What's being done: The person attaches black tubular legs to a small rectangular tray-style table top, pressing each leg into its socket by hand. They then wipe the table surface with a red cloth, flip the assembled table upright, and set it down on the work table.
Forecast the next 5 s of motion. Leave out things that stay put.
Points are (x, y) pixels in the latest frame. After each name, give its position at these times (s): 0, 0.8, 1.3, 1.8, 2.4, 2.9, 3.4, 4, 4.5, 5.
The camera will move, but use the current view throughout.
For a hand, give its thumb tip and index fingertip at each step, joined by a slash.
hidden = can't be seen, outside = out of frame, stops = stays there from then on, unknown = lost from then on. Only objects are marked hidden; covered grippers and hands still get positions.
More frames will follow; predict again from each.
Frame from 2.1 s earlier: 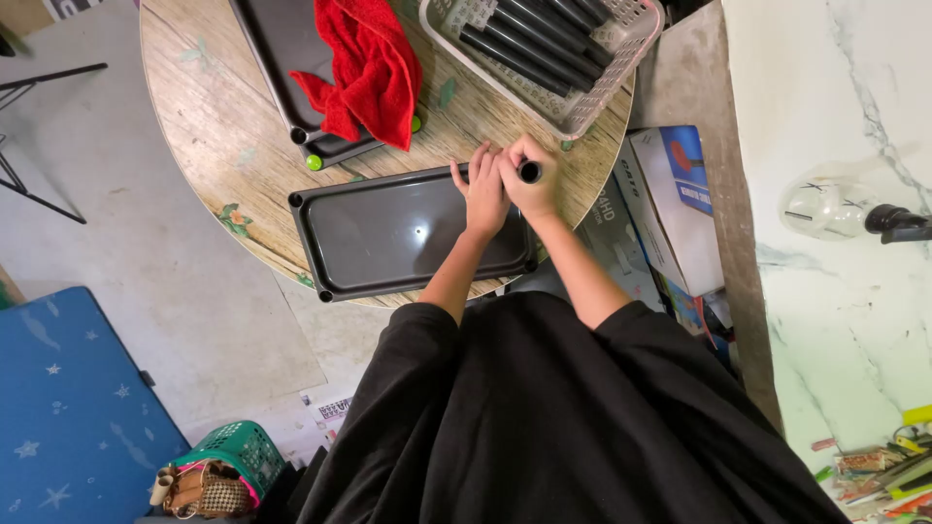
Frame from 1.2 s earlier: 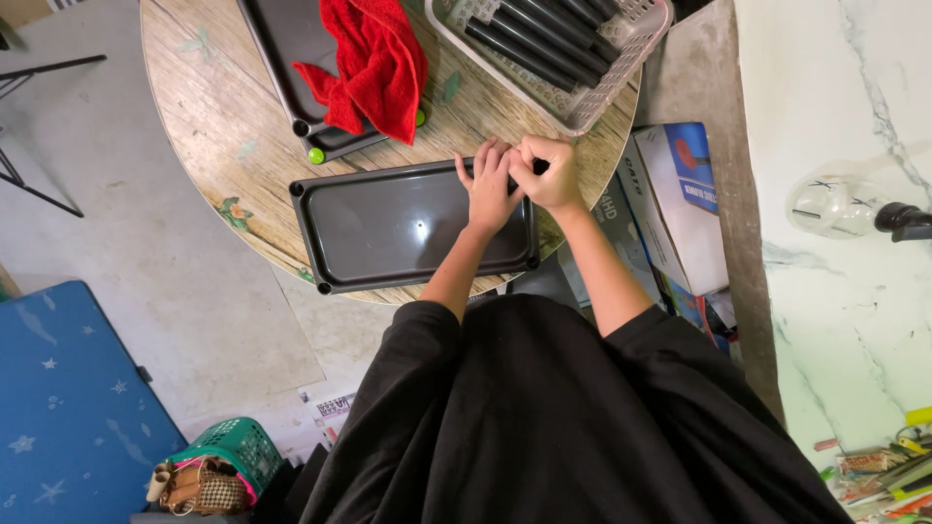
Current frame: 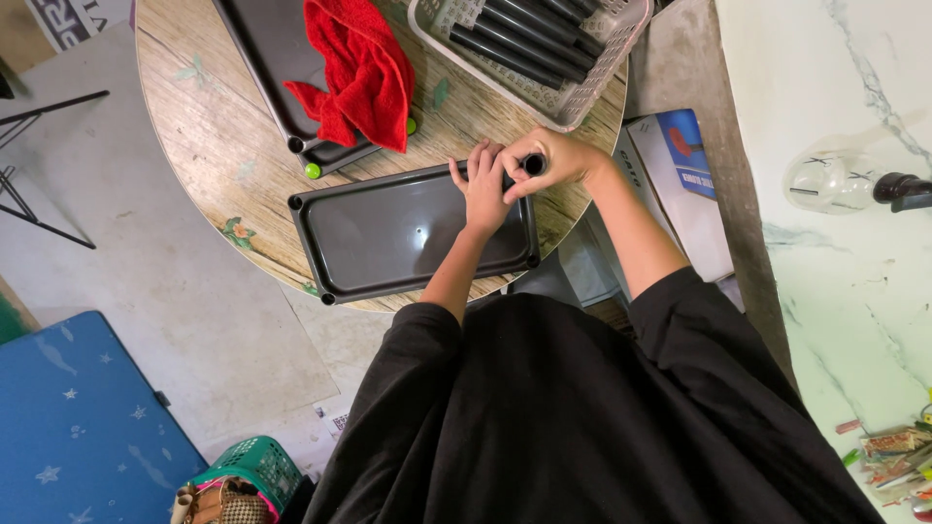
black rectangular plastic tray: (414, 230) (419, 229) (419, 228) (420, 224) (407, 198) (411, 188) stops
black tubular leg: (526, 166) (542, 156) (530, 101) stops
black tubular leg: hidden hidden (503, 73) (513, 83) (551, 210) (541, 222) (544, 226) stops
left hand: (521, 182)/(506, 150) (518, 179)/(506, 145) (507, 163)/(501, 134) (515, 174)/(487, 143) (528, 230)/(524, 197) (526, 220)/(526, 202) (528, 222)/(527, 203) (524, 226)/(531, 206) (524, 219)/(530, 202) (525, 218)/(522, 207)
right hand: (512, 202)/(531, 180) (506, 144)/(525, 159) (537, 102)/(525, 83) (529, 115)/(536, 93) (537, 222)/(537, 206) (529, 223)/(531, 214) (517, 241)/(538, 238) (520, 250)/(539, 245) (511, 221)/(530, 227) (516, 236)/(532, 237)

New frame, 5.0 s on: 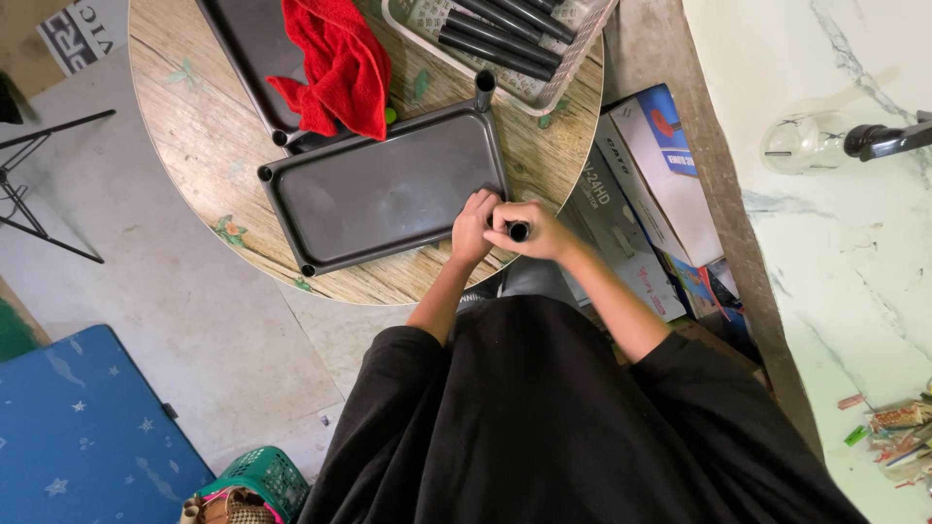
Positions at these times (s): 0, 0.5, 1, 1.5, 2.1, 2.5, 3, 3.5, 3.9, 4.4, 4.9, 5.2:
black tubular leg: hidden hidden hidden hidden hidden hidden hidden hidden hidden (494, 36) (334, 199) (326, 276)
black tubular leg: hidden hidden hidden hidden hidden hidden hidden hidden hidden (494, 5) (311, 181) (311, 241)
left hand: (502, 219)/(498, 208) (503, 218)/(495, 207) (505, 218)/(499, 211) (505, 216)/(500, 211) (506, 218)/(505, 209) (509, 221)/(508, 213) (512, 215)/(510, 203) (490, 205)/(502, 185) (481, 162)/(481, 145) (447, 137)/(450, 130) (383, 201)/(385, 183) (330, 272)/(323, 262)
right hand: (488, 237)/(504, 237) (488, 231)/(510, 234) (486, 221)/(506, 229) (488, 225)/(511, 231) (487, 220)/(508, 230) (491, 229)/(513, 235) (495, 231)/(508, 227) (516, 67)/(507, 44) (507, 88)/(498, 68) (501, 60)/(504, 17) (392, 214)/(378, 180) (368, 254)/(362, 228)

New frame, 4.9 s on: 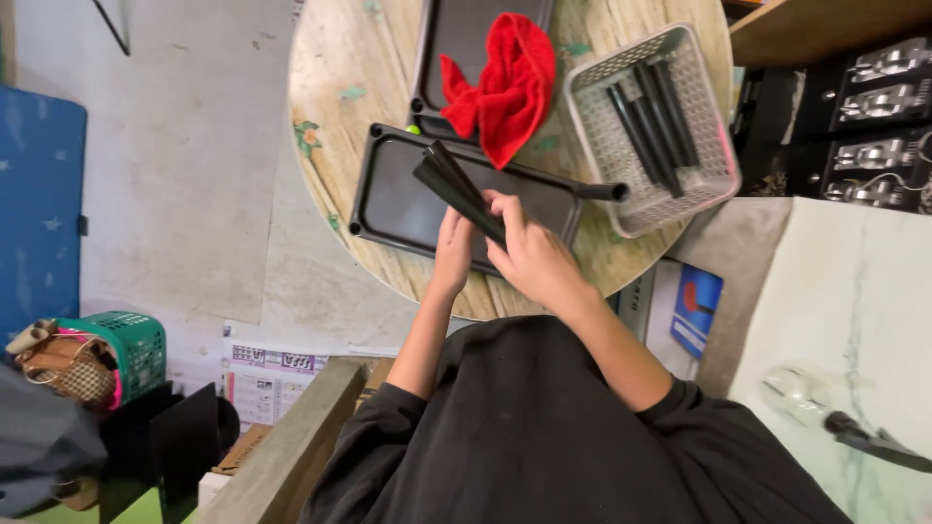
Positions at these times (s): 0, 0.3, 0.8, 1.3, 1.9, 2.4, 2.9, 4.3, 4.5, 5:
black rectangular plastic tray: (463, 207) (463, 207) (463, 207) (468, 205) (485, 204) (478, 211) (487, 214) (485, 220) (490, 225) (492, 225)
black tubular leg: (454, 198) (349, 221) (289, 216) (307, 246) (294, 245) (301, 257) (282, 254) (296, 258) (298, 258) (307, 256)
black tubular leg: (465, 188) (375, 208) (430, 212) (325, 260) stops
left hand: (471, 211)/(482, 198) (371, 220)/(371, 207) (350, 217)/(337, 209) (371, 239)/(364, 218) (376, 237)/(376, 216) (372, 239)/(376, 219) (380, 246)/(382, 220) (374, 242)/(380, 231) (377, 240)/(384, 234) (382, 242)/(386, 219)
right hand: (488, 241)/(499, 212) (427, 240)/(439, 218) (461, 224)/(463, 195) (327, 253)/(323, 239) (335, 258)/(351, 247) (328, 243)/(342, 250) (330, 280)/(344, 261) (324, 255)/(339, 256) (326, 245)/(338, 252) (338, 267)/(352, 260)

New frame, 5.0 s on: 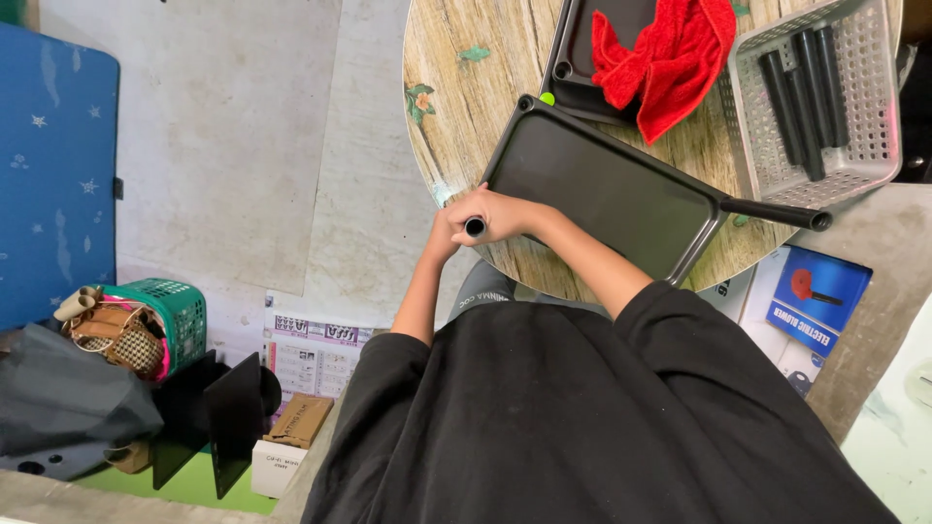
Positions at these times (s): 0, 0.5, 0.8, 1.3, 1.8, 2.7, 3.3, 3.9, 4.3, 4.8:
black rectangular plastic tray: (603, 195) (598, 191) (604, 196) (604, 194) (610, 197) (590, 203) (589, 211) stops
black tubular leg: (578, 227) (578, 227) (578, 227) (584, 229) (599, 101) (525, 79) (518, 65) stops
left hand: (478, 214)/(482, 188) (469, 216)/(470, 181) (476, 215)/(478, 185) (462, 212)/(481, 179) (517, 152)/(512, 101) (508, 133)/(507, 118) (505, 136)/(502, 127) (502, 134)/(498, 116) (501, 138)/(496, 137) (501, 138)/(499, 120)
right hand: (457, 240)/(472, 232) (450, 219)/(461, 224) (453, 219)/(464, 224) (539, 226)/(545, 204) (570, 90)/(579, 109) (489, 92)/(503, 111) (482, 129)/(503, 124) (480, 90)/(496, 103) (477, 129)/(500, 122) (484, 94)/(500, 106)

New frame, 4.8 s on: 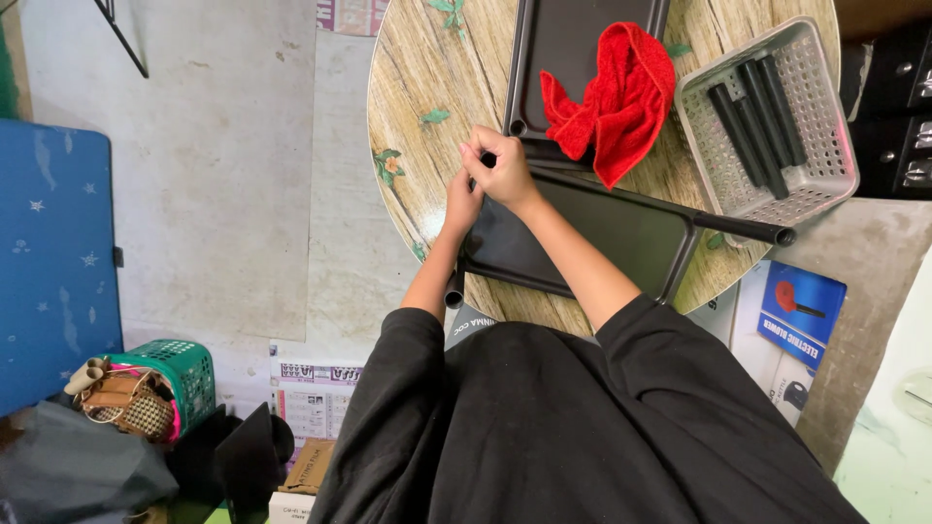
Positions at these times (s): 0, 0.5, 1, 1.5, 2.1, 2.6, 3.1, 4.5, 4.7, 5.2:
black rectangular plastic tray: (577, 239) (578, 237) (581, 235) (579, 237) (580, 232) (584, 232) (581, 230) (552, 232) stops
black tubular leg: (488, 162) (488, 163) (493, 161) (490, 161) (488, 156) (492, 157) (489, 152) (441, 157) stops
red cloth: (613, 102) (613, 102) (613, 102) (613, 102) (613, 102) (613, 102) (613, 102) (589, 87) (576, 100) (759, 135)
left hand: (486, 175)/(482, 158) (486, 177)/(485, 165) (487, 175)/(483, 164) (485, 175)/(482, 166) (486, 171)/(479, 163) (490, 170)/(481, 149) (489, 167)/(485, 158) (464, 210)/(447, 189) (511, 203)/(504, 185) (633, 179)/(630, 159)
right hand: (464, 148)/(480, 157) (452, 163)/(477, 169) (461, 156)/(482, 164) (464, 151)/(480, 160) (463, 174)/(475, 172) (471, 139)/(483, 158) (469, 175)/(488, 166) (552, 136)/(570, 89) (570, 131)/(568, 100) (756, 153)/(772, 114)

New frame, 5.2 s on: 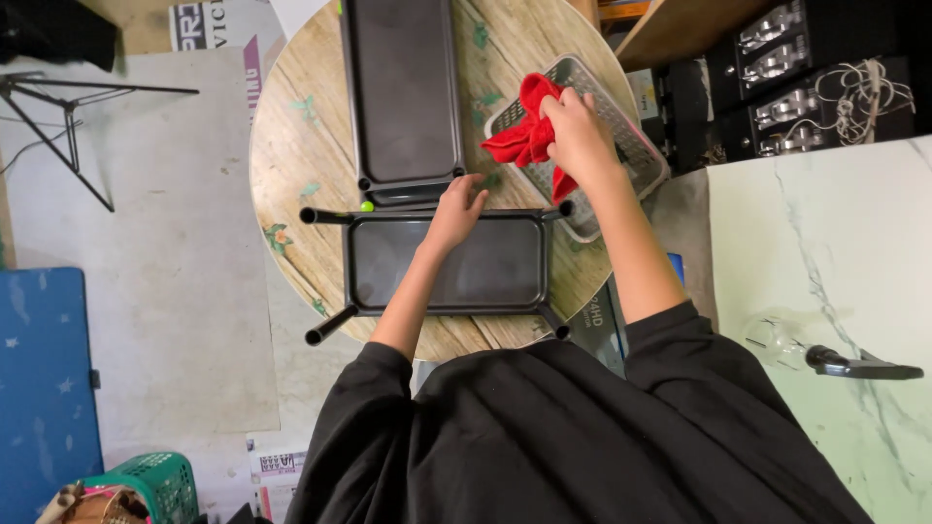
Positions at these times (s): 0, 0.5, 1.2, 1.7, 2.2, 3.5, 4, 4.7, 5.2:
red cloth: (532, 134) (612, 150) (550, 134) stops
black rectangular plastic tray: (403, 84) (430, 71) (481, 56) (493, 116) (446, 191) (470, 233) (468, 231) (467, 233) (466, 239)
left hand: (486, 193)/(482, 178) (454, 176)/(453, 179) (454, 156)/(448, 169) (380, 225)/(380, 210) (314, 250)/(311, 228) (339, 254)/(339, 222) (334, 257)/(334, 225) (340, 290)/(347, 270) (340, 293)/(322, 261)
right hand: (554, 148)/(547, 116) (551, 161)/(546, 140) (537, 137)/(529, 109) (614, 102)/(603, 93) (568, 224)/(540, 250) (321, 149)/(357, 151) (320, 153)/(354, 154) (321, 158)/(355, 158) (327, 165)/(339, 157)

